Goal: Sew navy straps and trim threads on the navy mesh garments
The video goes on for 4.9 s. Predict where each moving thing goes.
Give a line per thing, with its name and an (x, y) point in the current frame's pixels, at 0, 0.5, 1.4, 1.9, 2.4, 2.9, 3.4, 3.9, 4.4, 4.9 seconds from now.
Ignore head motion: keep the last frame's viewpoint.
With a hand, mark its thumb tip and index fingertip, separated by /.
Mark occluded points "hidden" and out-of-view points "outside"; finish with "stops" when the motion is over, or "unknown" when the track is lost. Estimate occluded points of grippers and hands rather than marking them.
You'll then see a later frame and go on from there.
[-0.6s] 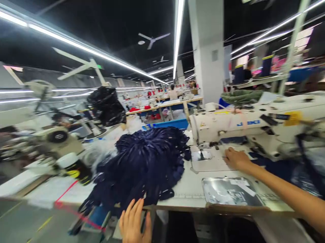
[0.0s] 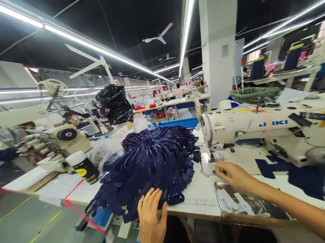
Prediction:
navy garment strap ends: hidden hidden hidden hidden (182, 174) (177, 169) (173, 163) (172, 170) (172, 172) (173, 173)
left hand: (162, 204)/(162, 192) (185, 179)/(183, 173) unknown
right hand: (217, 171)/(221, 175) (209, 164)/(214, 166) (232, 164)/(236, 166) (209, 173)/(205, 172) (194, 175)/(185, 170) (189, 164)/(191, 169) (185, 155)/(187, 155) (180, 158)/(182, 160) (181, 160)/(183, 162) (181, 161)/(184, 163)

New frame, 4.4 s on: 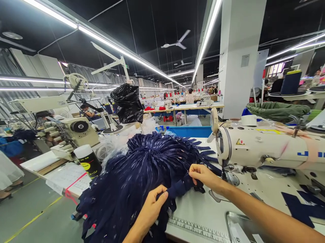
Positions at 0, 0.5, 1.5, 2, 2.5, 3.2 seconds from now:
navy garment strap ends: (179, 188) (179, 189) (183, 194) (179, 200) stops
left hand: (171, 191)/(170, 200) (170, 193)/(169, 203) (180, 194)/(179, 200) (169, 203)/(168, 210) stops
right hand: (189, 174)/(192, 177) (190, 176)/(192, 179) (189, 184)/(189, 188) (188, 183)/(182, 185) (189, 182)/(184, 184) (190, 174)/(185, 179)

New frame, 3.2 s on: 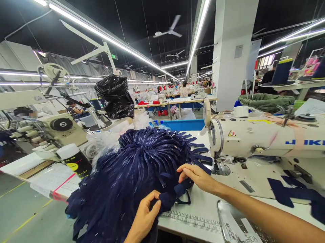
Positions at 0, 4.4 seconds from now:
navy garment strap ends: (173, 194) (154, 207)
left hand: (163, 199)/(162, 207) (125, 218)/(126, 225)
right hand: (182, 169)/(177, 174) (176, 199)/(170, 191)

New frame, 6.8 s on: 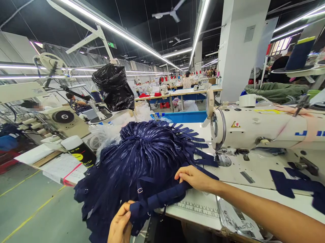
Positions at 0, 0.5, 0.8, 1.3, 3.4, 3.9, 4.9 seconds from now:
navy garment strap ends: (158, 200) (159, 204) (162, 206) (165, 208) hidden (162, 226) (181, 213)
small metal thread snips: hidden hidden hidden hidden (239, 178) (170, 211) (188, 202)
left hand: (131, 210)/(134, 215) (131, 216)/(134, 223) (135, 223)/(137, 231) (140, 230)/(142, 238) unknown
right hand: (180, 176)/(175, 182) (179, 180)/(175, 186) (178, 181)/(177, 186) (181, 180)/(180, 185) (239, 179)/(243, 180) (170, 215)/(170, 219) (185, 205)/(191, 209)

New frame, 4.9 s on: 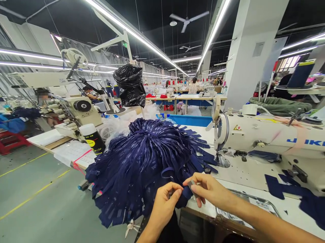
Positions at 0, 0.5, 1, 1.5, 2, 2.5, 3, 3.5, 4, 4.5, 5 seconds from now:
navy garment strap ends: (185, 193) (181, 194) (182, 193) (181, 195) (179, 203) (182, 200) (182, 198) (181, 194) (183, 195) (177, 194) (178, 190)
small metal thread snips: (192, 184) (192, 186) (192, 173) (192, 184) (193, 194) (194, 195) (185, 193) (192, 188) (193, 191) (179, 195) (187, 192)
left hand: (182, 189)/(184, 193) (177, 187)/(180, 185) (172, 196)/(176, 186) (169, 199)/(173, 188) (169, 204)/(175, 193) (171, 202)/(176, 190) (177, 199)/(181, 186) (176, 195)/(177, 184) (175, 196)/(176, 184) (173, 192)/(175, 185) (173, 200)/(174, 191)
right hand: (189, 186)/(193, 190) (190, 186)/(193, 189) (188, 175)/(196, 179) (189, 185)/(197, 189) (195, 196)/(196, 206) (198, 197)/(198, 204) (189, 197)/(191, 201) (197, 192)/(201, 195) (196, 196)/(202, 201) (178, 200)/(187, 209) (185, 194)/(193, 203)

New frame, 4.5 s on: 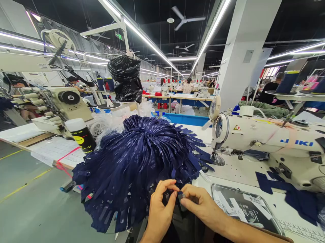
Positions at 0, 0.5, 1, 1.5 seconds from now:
navy garment strap ends: (179, 194) (179, 190) (178, 187) (162, 180)
small metal thread snips: (181, 195) (189, 192) hidden hidden
left hand: (174, 193)/(176, 185) (173, 200)/(175, 192) (169, 201)/(178, 199) (158, 173)/(160, 176)
right hand: (181, 200)/(190, 209) (186, 194)/(195, 202) (188, 188)/(189, 198) (174, 189)/(174, 198)

